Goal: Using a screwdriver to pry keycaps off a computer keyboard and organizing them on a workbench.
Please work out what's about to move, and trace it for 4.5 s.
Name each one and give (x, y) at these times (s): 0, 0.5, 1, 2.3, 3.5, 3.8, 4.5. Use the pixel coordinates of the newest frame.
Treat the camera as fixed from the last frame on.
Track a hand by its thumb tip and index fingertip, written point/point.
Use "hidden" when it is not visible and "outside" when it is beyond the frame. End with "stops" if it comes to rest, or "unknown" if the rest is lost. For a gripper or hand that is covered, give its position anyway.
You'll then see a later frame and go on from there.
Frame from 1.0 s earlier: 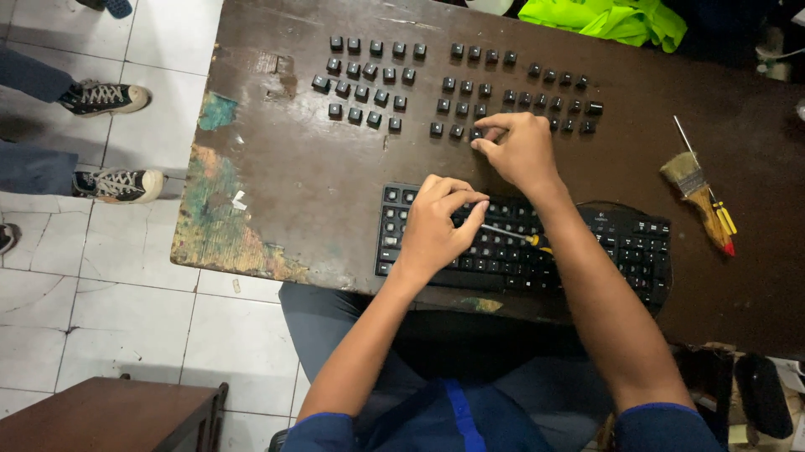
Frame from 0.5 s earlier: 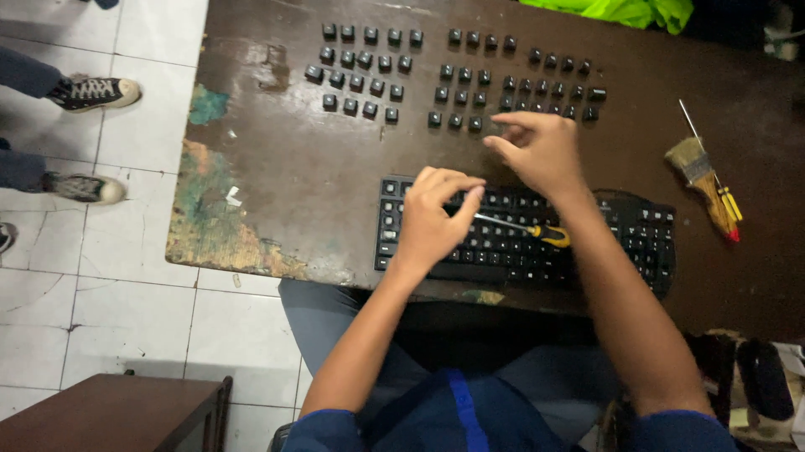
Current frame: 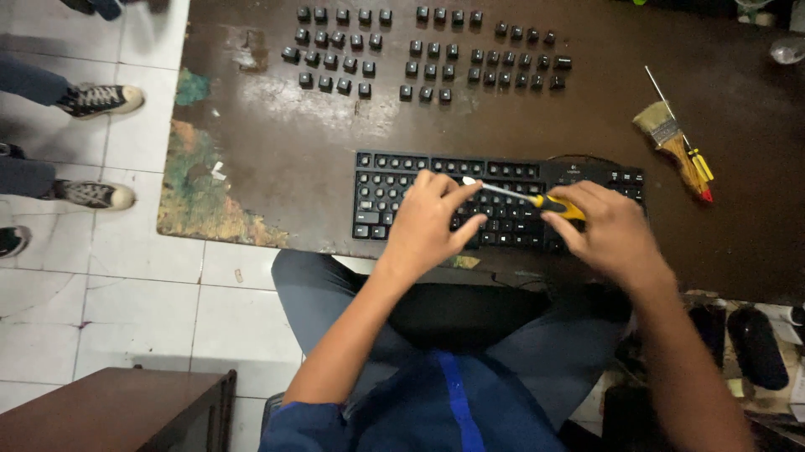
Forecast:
yellow and black flathead screwdriver: (537, 201) (546, 218) (530, 212) (481, 209) stops
left hand: (484, 218)/(478, 182) (481, 220)/(472, 205) (468, 191)/(457, 190) (480, 198)/(481, 191) (479, 197)/(480, 189) stops
right hand: (548, 218)/(552, 199) (567, 238)/(563, 215) (543, 228)/(545, 210) (463, 97)/(458, 87) (447, 109)/(445, 105) (441, 113)/(438, 95) (466, 104)/(461, 87)

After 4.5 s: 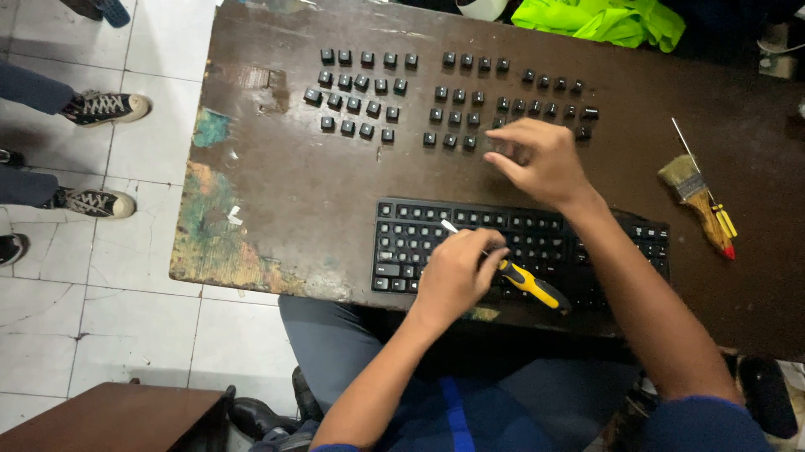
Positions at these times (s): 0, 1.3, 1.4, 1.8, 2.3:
black keycap: hidden (499, 237) (505, 213) (498, 144) (498, 145)
left hand: (504, 251)/(505, 240) (481, 234)/(487, 206) (485, 233)/(487, 202) (488, 237)/(491, 207) (485, 236)/(491, 209)
right hand: (491, 154)/(487, 138) (495, 242)/(493, 228) (499, 217)/(500, 204) (495, 152)/(495, 138) (519, 200)/(519, 183)

